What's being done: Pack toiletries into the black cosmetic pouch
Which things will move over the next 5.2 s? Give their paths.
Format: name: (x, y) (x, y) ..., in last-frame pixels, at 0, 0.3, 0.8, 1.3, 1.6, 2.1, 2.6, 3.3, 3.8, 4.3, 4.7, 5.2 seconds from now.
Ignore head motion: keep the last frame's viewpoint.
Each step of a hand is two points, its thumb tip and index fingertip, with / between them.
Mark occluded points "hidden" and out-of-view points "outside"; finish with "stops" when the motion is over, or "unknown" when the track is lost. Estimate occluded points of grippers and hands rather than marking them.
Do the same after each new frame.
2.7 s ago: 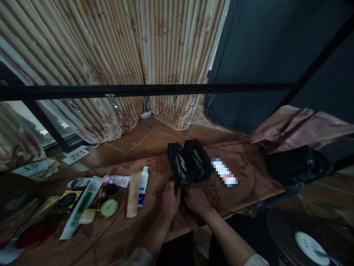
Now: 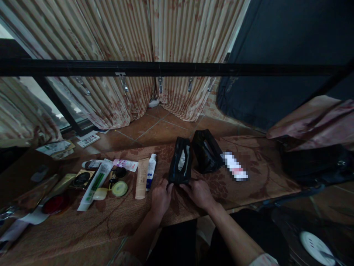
black mesh cosmetic pouch: (181, 161) (181, 161) (181, 162) (181, 162) (180, 172) (172, 194) (171, 196) (172, 208) stops
white squeeze tube: (182, 160) (182, 160) (182, 160) (183, 160) (183, 170) (169, 194) (171, 200) (173, 209) (173, 203) (175, 192) (175, 197) (183, 199)
left hand: (171, 184)/(170, 185) (171, 184)/(171, 185) (170, 184)/(171, 186) (171, 184)/(171, 186) (163, 194)/(166, 195) (141, 206)/(143, 200) (178, 219)/(175, 195) (175, 242)/(186, 231) (176, 242)/(186, 233) (173, 242)/(185, 233) (175, 244)/(187, 235) (175, 242)/(186, 231)
right hand: (181, 185)/(186, 190) (182, 183)/(186, 190) (183, 184)/(188, 188) (184, 182)/(187, 188) (178, 198)/(177, 203) (139, 241)/(140, 249) (194, 186)/(191, 187) (187, 207)/(182, 204) (184, 205)/(179, 197) (176, 195)/(174, 188) (179, 198)/(176, 189) (192, 195)/(190, 185)

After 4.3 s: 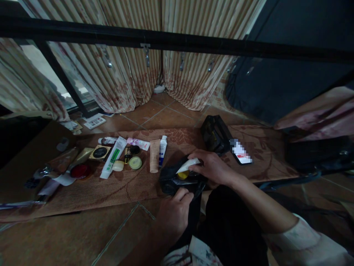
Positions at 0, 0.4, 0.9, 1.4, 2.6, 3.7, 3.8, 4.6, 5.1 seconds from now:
white squeeze tube: (189, 165) (189, 169) (198, 168) (203, 170) (203, 171) (211, 168) (204, 171) (201, 169) (176, 180)
right hand: (190, 167)/(187, 161) (193, 169)/(189, 163) (208, 165)/(204, 158) (211, 169)/(208, 160) (217, 176)/(215, 168) (226, 169)/(224, 160) (216, 171)/(214, 163) (205, 169)/(195, 160) (179, 183)/(170, 181)

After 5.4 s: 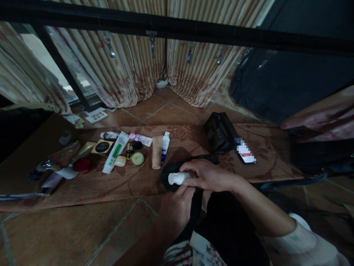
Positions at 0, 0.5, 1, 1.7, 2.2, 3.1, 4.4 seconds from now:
black mesh cosmetic pouch: (186, 176) (186, 175) (188, 174) (187, 174) (189, 173) (187, 174) (187, 161)
white squeeze tube: (179, 178) (181, 175) (182, 176) (187, 171) (187, 172) (181, 174) (183, 165)
left hand: (191, 195)/(198, 189) (173, 189)/(178, 188) (175, 192)/(179, 191) (176, 192)/(179, 192) (178, 180)/(173, 186) (171, 177)/(173, 174) (179, 170)/(169, 158)
right hand: (185, 184)/(181, 176) (193, 175)/(193, 178) (194, 173)/(194, 176) (198, 165)/(197, 168) (199, 165)/(198, 168) (191, 168)/(190, 171) (217, 142)/(204, 145)

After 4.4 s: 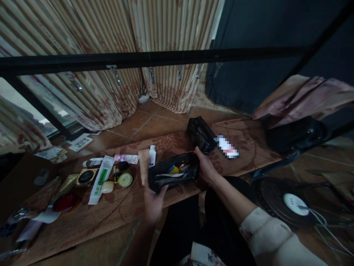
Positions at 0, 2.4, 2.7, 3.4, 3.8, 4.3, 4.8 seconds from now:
black mesh cosmetic pouch: (174, 171) (177, 163) (178, 163) (179, 163) (181, 162) (183, 163) hidden
left hand: (167, 182)/(156, 173) (182, 183)/(168, 163) (182, 182)/(168, 162) unknown
right hand: (197, 147)/(187, 152) (180, 159)/(178, 160) (181, 160)/(179, 159) (193, 166)/(188, 163) (196, 178)/(190, 175) (196, 180)/(194, 179) unknown

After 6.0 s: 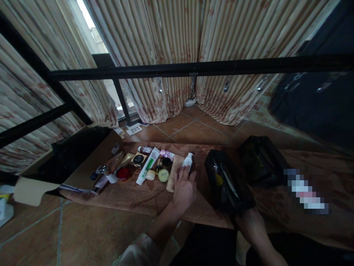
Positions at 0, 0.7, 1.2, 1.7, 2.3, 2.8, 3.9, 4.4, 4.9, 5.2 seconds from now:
white and blue tube: (187, 165) (185, 170) (194, 171) (195, 162) stops
beige tube: (174, 173) (174, 173) (185, 177) stops
round pale green jar: (163, 175) (165, 177) (175, 179) stops
small black jar: (166, 163) (168, 164) (176, 167) stops
pink and white tube: (167, 154) (167, 154) (170, 156) (170, 156) (173, 156) (178, 148) (194, 174) stops
small amber bottle with gold cap: (159, 166) (159, 166) (159, 166) (159, 166) hidden hidden hidden (167, 166) (161, 170) (150, 175)
left hand: (193, 182)/(194, 172) (168, 160)/(166, 153) (169, 163)/(172, 160) (168, 161)/(166, 156) (170, 157)/(172, 155) (175, 157)/(172, 150) (175, 171)/(174, 162) (168, 173)/(171, 164) (159, 176)/(160, 167) (152, 174)/(151, 172)

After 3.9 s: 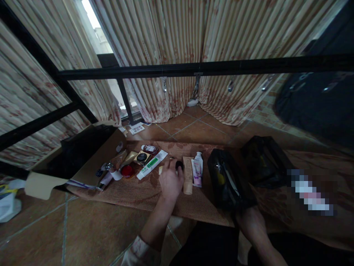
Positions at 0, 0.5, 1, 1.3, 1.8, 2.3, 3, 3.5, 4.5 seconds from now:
small amber bottle with gold cap: hidden (170, 165) (164, 168) (154, 173) (153, 170) stops
small cream-colored jar: (161, 171) hidden hidden hidden hidden hidden (152, 182) (153, 181) (149, 177)
left hand: (179, 169)/(178, 161) (171, 172)/(175, 162) (163, 174)/(164, 166) (156, 172)/(155, 170) (157, 169)/(153, 170) (155, 172)/(149, 168) (154, 187)/(145, 176) (154, 183)/(152, 177) (142, 178)/(141, 171)
right hand: (238, 208)/(238, 200) (239, 209)/(237, 203) (237, 208)/(237, 199) (237, 210)/(236, 202) (237, 209)/(237, 197) (237, 210)/(237, 198) (237, 207)/(240, 194) (238, 210)/(237, 200) (238, 210)/(239, 210)

